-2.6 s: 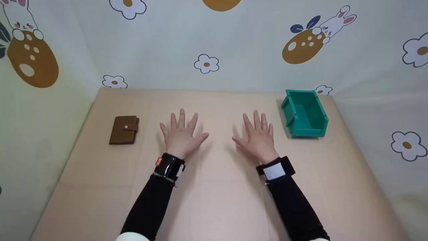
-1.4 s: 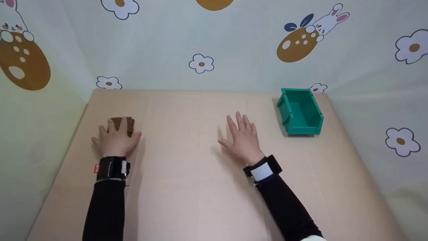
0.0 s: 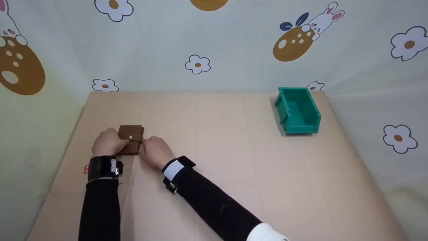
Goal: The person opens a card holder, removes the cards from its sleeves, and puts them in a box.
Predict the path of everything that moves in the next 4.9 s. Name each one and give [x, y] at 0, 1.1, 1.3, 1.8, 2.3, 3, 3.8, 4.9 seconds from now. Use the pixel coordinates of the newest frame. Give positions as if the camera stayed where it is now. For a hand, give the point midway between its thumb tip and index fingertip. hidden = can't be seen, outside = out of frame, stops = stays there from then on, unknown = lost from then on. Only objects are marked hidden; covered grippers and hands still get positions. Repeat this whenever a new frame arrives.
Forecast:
brown leather card holder: [130, 140] [182, 137] [200, 136] [220, 137] stops
left hand: [119, 143] [171, 141] [189, 140] [210, 140] [212, 141] stops
right hand: [141, 150] [190, 144] [209, 141] [229, 143] [230, 143] [229, 138] [222, 138] [223, 136]

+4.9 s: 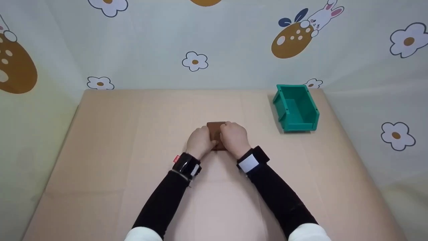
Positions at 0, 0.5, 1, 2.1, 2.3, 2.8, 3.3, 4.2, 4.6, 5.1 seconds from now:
right hand: [221, 134] [222, 134] [222, 134] [233, 129] [236, 130] [240, 134] [240, 136] stops

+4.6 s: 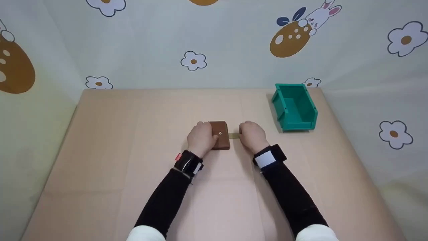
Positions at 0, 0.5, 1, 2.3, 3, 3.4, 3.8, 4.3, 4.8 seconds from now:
brown leather card holder: [219, 135] [216, 127] [215, 126] [215, 135] [208, 136] stops
left hand: [211, 136] [223, 138] [224, 138] [199, 137] [182, 145] stops
right hand: [240, 136] [240, 136] [240, 136] [239, 136] [239, 136] [240, 136] [240, 136] [239, 135] [226, 134]

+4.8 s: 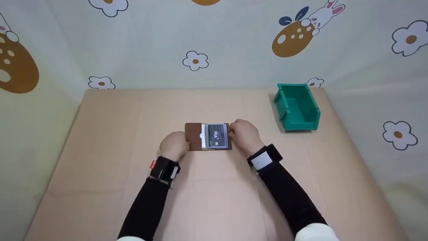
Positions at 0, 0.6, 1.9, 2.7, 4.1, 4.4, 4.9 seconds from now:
black VIP card: [216, 135] [216, 135] [216, 135] [216, 135] [215, 135] [210, 135] [200, 134]
left hand: [183, 147] [183, 147] [188, 141] [203, 143] [204, 142] [198, 142] [190, 143]

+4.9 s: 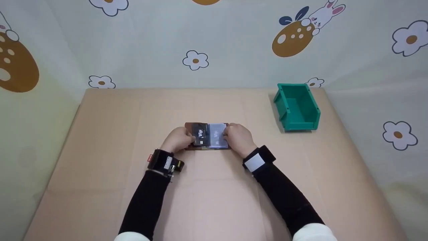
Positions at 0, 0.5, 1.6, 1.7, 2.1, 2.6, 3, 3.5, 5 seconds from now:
black VIP card: [200, 134] [198, 134] [211, 125] [212, 125] [213, 123] [213, 122] [213, 121] [214, 122] [229, 118]
left hand: [190, 142] [188, 142] [200, 134] [201, 134] [203, 133] [202, 132] [203, 131] [204, 132] [187, 133]
right hand: [221, 139] [221, 139] [222, 139] [222, 139] [223, 140] [225, 125] [221, 128] [220, 129] [234, 127]

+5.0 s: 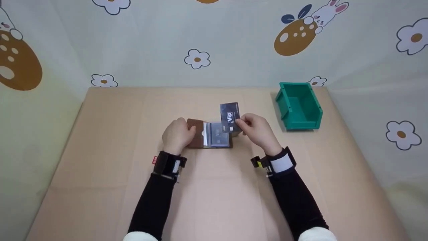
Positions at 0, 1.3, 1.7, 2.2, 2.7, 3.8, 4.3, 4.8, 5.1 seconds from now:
black VIP card: [230, 117] [293, 104] [302, 104] [301, 107] [296, 115] stops
right hand: [236, 126] [298, 109] [311, 108] [310, 111] [308, 111] [261, 121] [238, 129] [227, 134] [225, 135]

